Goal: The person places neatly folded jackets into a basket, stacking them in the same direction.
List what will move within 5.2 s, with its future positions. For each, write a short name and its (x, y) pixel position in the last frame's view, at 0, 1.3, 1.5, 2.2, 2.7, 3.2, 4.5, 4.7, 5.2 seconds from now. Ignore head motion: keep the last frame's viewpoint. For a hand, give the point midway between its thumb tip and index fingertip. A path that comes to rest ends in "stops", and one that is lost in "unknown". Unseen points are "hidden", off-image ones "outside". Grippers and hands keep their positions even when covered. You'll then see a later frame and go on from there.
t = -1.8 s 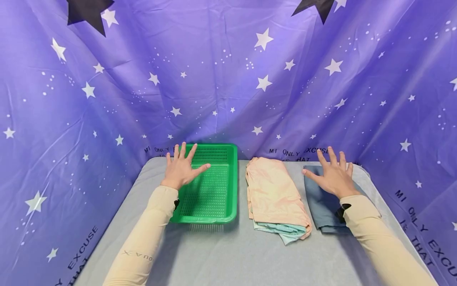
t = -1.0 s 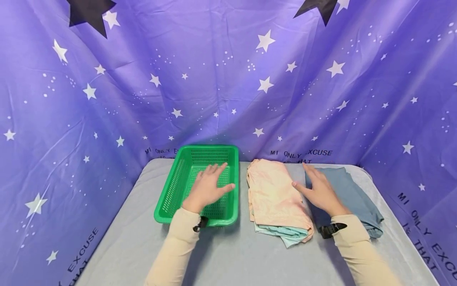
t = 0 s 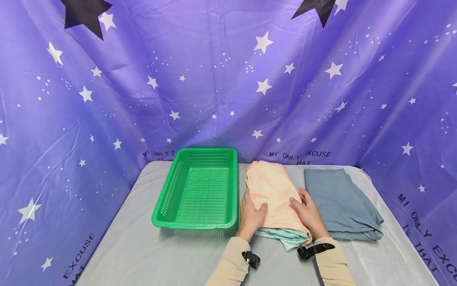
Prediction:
left hand: (260, 196) (270, 204) (270, 205) (271, 203) (271, 198) (271, 194) (268, 185) (266, 184) (261, 181)
right hand: (300, 194) (294, 201) (294, 202) (295, 203) (295, 199) (298, 196) (299, 188) (298, 188) (293, 186)

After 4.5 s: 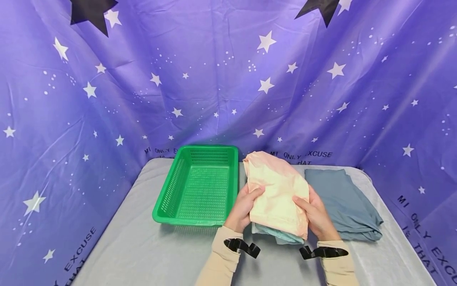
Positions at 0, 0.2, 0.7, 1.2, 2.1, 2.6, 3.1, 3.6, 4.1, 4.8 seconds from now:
folded peach and mint jacket: (276, 195) (275, 195) (270, 192) (262, 186) (246, 176) (232, 171) (218, 170) (208, 173) (207, 177) (207, 179)
left hand: (268, 184) (267, 183) (262, 179) (253, 172) (237, 163) (222, 157) (209, 156) (200, 160) (200, 165) (201, 166)
right hand: (299, 188) (298, 187) (293, 185) (286, 178) (270, 166) (256, 159) (240, 161) (229, 165) stops

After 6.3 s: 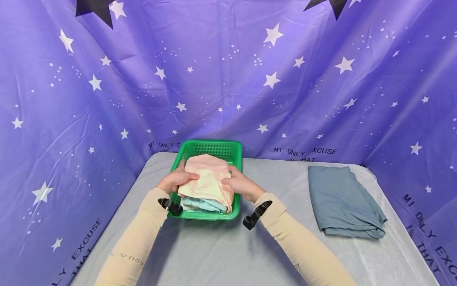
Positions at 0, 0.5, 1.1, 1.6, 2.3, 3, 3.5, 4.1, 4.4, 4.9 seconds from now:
left hand: (193, 167) (206, 176) (206, 177) (201, 182) (203, 187) (199, 174) (202, 164) (278, 197) (303, 211) (318, 209)
right hand: (226, 175) (222, 181) (222, 186) (224, 207) (227, 208) (226, 191) (283, 178) (345, 189) (362, 194) (373, 199)

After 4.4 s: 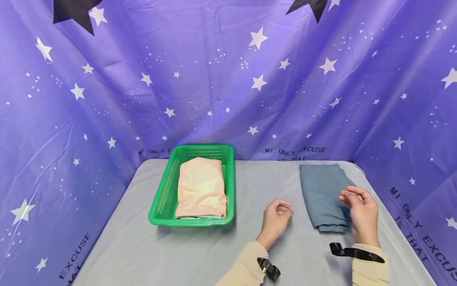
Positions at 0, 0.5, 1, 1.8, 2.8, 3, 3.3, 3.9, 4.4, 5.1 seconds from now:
folded blue-gray jacket: (331, 197) (331, 197) (333, 198) (330, 198) (324, 199) (323, 199) (322, 197) (316, 195) (311, 193) (302, 187)
left hand: (296, 210) (310, 207) (317, 203) (317, 202) (313, 200) (313, 200) (312, 198) (305, 195) (299, 193) (292, 188)
right hand: (351, 190) (362, 194) (363, 195) (356, 199) (346, 199) (345, 199) (343, 198) (337, 196) (331, 192) (324, 187)

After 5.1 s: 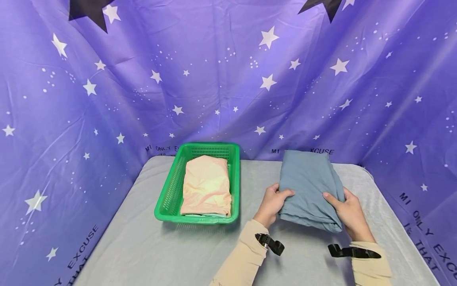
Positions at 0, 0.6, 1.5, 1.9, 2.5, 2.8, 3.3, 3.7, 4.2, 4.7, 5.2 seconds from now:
folded blue-gray jacket: (309, 189) (299, 186) (274, 182) (263, 178) (247, 174) (238, 172) (226, 171) (218, 171) (211, 172) (209, 174) (209, 179)
left hand: (298, 190) (287, 187) (261, 182) (250, 179) (233, 176) (224, 176) (213, 174) (204, 172) (198, 172) stops
right hand: (331, 190) (320, 186) (297, 181) (285, 179) (268, 176) (259, 172) (248, 171) (241, 171) (233, 170) (232, 171) (226, 182)

